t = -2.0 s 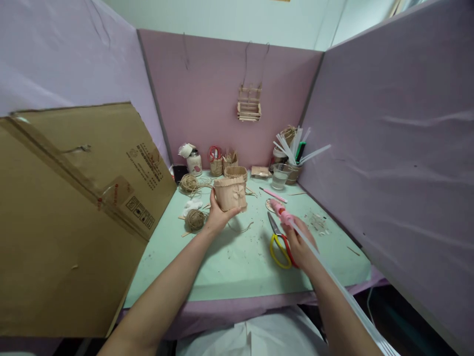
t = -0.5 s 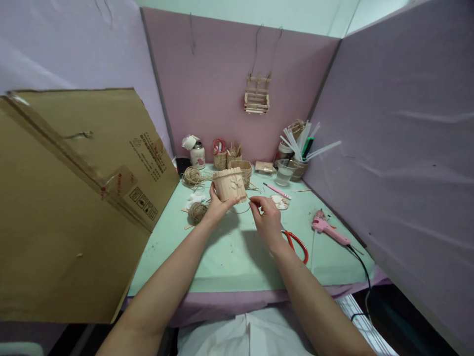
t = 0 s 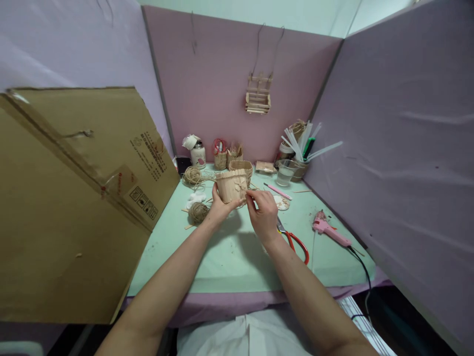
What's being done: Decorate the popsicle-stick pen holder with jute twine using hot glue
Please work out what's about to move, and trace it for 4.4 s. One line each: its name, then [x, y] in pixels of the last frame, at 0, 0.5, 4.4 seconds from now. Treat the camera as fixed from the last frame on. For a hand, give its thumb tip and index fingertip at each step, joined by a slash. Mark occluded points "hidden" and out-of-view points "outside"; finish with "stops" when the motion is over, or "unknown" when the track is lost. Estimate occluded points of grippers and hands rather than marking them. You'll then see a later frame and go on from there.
right hand: [248, 195]/[244, 194] [251, 193]/[247, 191] [266, 218]/[265, 222]

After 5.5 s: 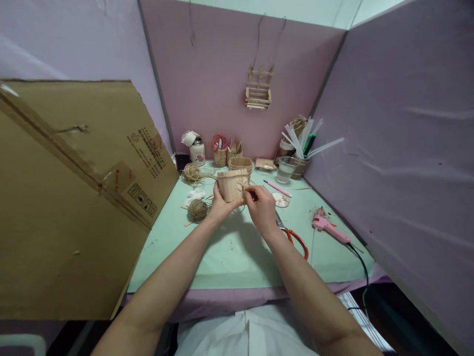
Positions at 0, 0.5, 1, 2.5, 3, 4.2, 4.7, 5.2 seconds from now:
popsicle-stick pen holder: [233, 186] [233, 185] [232, 184] hidden hidden [226, 176] [210, 165] [213, 175]
strand of jute twine: [243, 203] [243, 203] [243, 204] [243, 203] hidden hidden [223, 209] [238, 211]
right hand: [248, 192]/[245, 193] [246, 190]/[255, 187] [243, 191]/[254, 187] [244, 189]/[254, 186] [252, 190]/[260, 185] [228, 210]/[226, 208] [227, 199]/[225, 203] [236, 185]/[233, 187]

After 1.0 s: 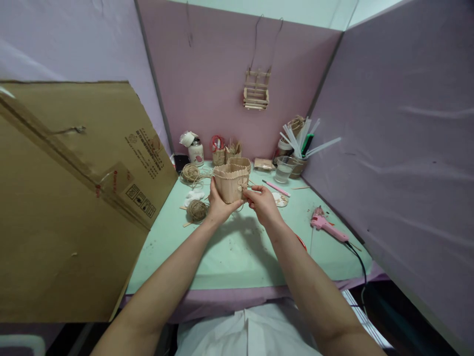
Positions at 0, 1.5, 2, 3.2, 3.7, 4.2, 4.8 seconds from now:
popsicle-stick pen holder: [230, 184] hidden hidden [224, 176] [208, 166] [212, 176] [217, 183]
strand of jute twine: [241, 204] [242, 203] hidden hidden [221, 210] [236, 211] [236, 211]
right hand: [242, 191]/[253, 187] [243, 190]/[252, 186] [250, 190]/[259, 185] [227, 210]/[225, 208] [226, 199]/[224, 203] [235, 185]/[232, 187] [236, 201]/[237, 199]

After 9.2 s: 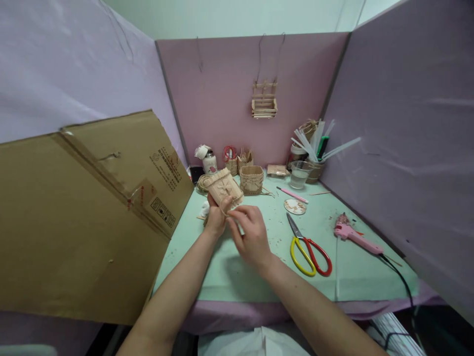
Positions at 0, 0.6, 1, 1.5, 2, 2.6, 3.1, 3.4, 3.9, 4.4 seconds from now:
popsicle-stick pen holder: [224, 190] [228, 189] [231, 190] [233, 193] [234, 194] [248, 199] [253, 206] stops
left hand: [230, 196]/[219, 186] [237, 201]/[221, 186] [240, 203]/[221, 186] [239, 202]/[225, 188] [239, 202]/[223, 187] [255, 213]/[238, 191] [259, 229]/[241, 194] [257, 236]/[242, 193] [257, 232]/[240, 192] [249, 224]/[242, 193]
right hand: [231, 216]/[227, 210] [243, 203]/[242, 204] [247, 200]/[246, 204] [248, 203]/[247, 207] [244, 202]/[252, 195] [255, 213]/[262, 196] [264, 225]/[261, 202] stops

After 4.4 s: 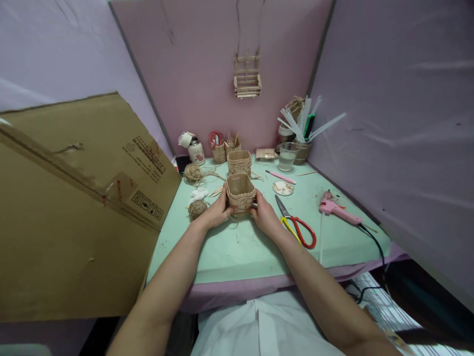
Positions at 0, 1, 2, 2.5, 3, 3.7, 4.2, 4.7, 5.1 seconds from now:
scissors with red and yellow handles: [290, 220] [290, 220] [290, 220] [288, 219] [289, 219] [300, 254] [275, 249] [275, 252] [287, 218]
strand of jute twine: [235, 225] [235, 225] [235, 225] [235, 225] [254, 223] [251, 222] [252, 219] [259, 219] [259, 219]
left hand: [238, 209]/[229, 180] [238, 209]/[231, 179] [238, 209]/[231, 180] [237, 209]/[230, 182] [251, 227]/[247, 223] [247, 225]/[251, 228] [247, 227]/[250, 231] [246, 228]/[248, 233] [223, 229]/[221, 231]
right hand: [252, 210]/[249, 187] [251, 210]/[250, 188] [253, 212]/[256, 189] [290, 226]/[301, 224] [290, 225]/[295, 223] [293, 260]/[295, 263] [268, 248]/[278, 256] [264, 255]/[279, 258] [286, 224]/[290, 216]

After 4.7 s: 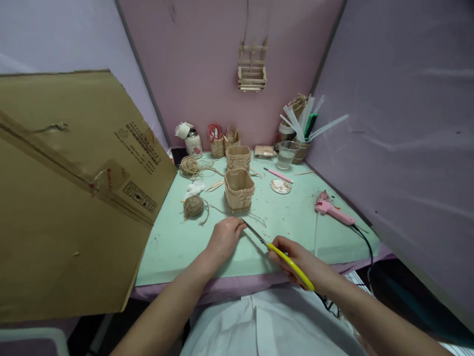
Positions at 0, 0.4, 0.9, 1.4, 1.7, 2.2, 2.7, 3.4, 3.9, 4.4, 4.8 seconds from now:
scissors with red and yellow handles: [276, 250] [286, 217] [282, 208] stops
strand of jute twine: [256, 218] [256, 218] hidden hidden hidden [275, 204] [276, 203] [275, 207] stops
left hand: [243, 225]/[245, 230] [220, 226]/[218, 227] [270, 221]/[267, 228] [282, 218]/[277, 225] [282, 219]/[277, 225] [276, 208]/[277, 210] [282, 200]/[276, 201] [278, 202]/[274, 203] [276, 202]/[274, 202] stops
right hand: [263, 253]/[277, 257] [284, 222]/[288, 215] [293, 192]/[290, 194] [280, 187]/[278, 187] [277, 185]/[279, 183] [283, 184]/[280, 185] [278, 201]/[283, 200] [280, 187]/[278, 188] [284, 189]/[283, 190] [290, 183]/[286, 182] [282, 180]/[277, 180]

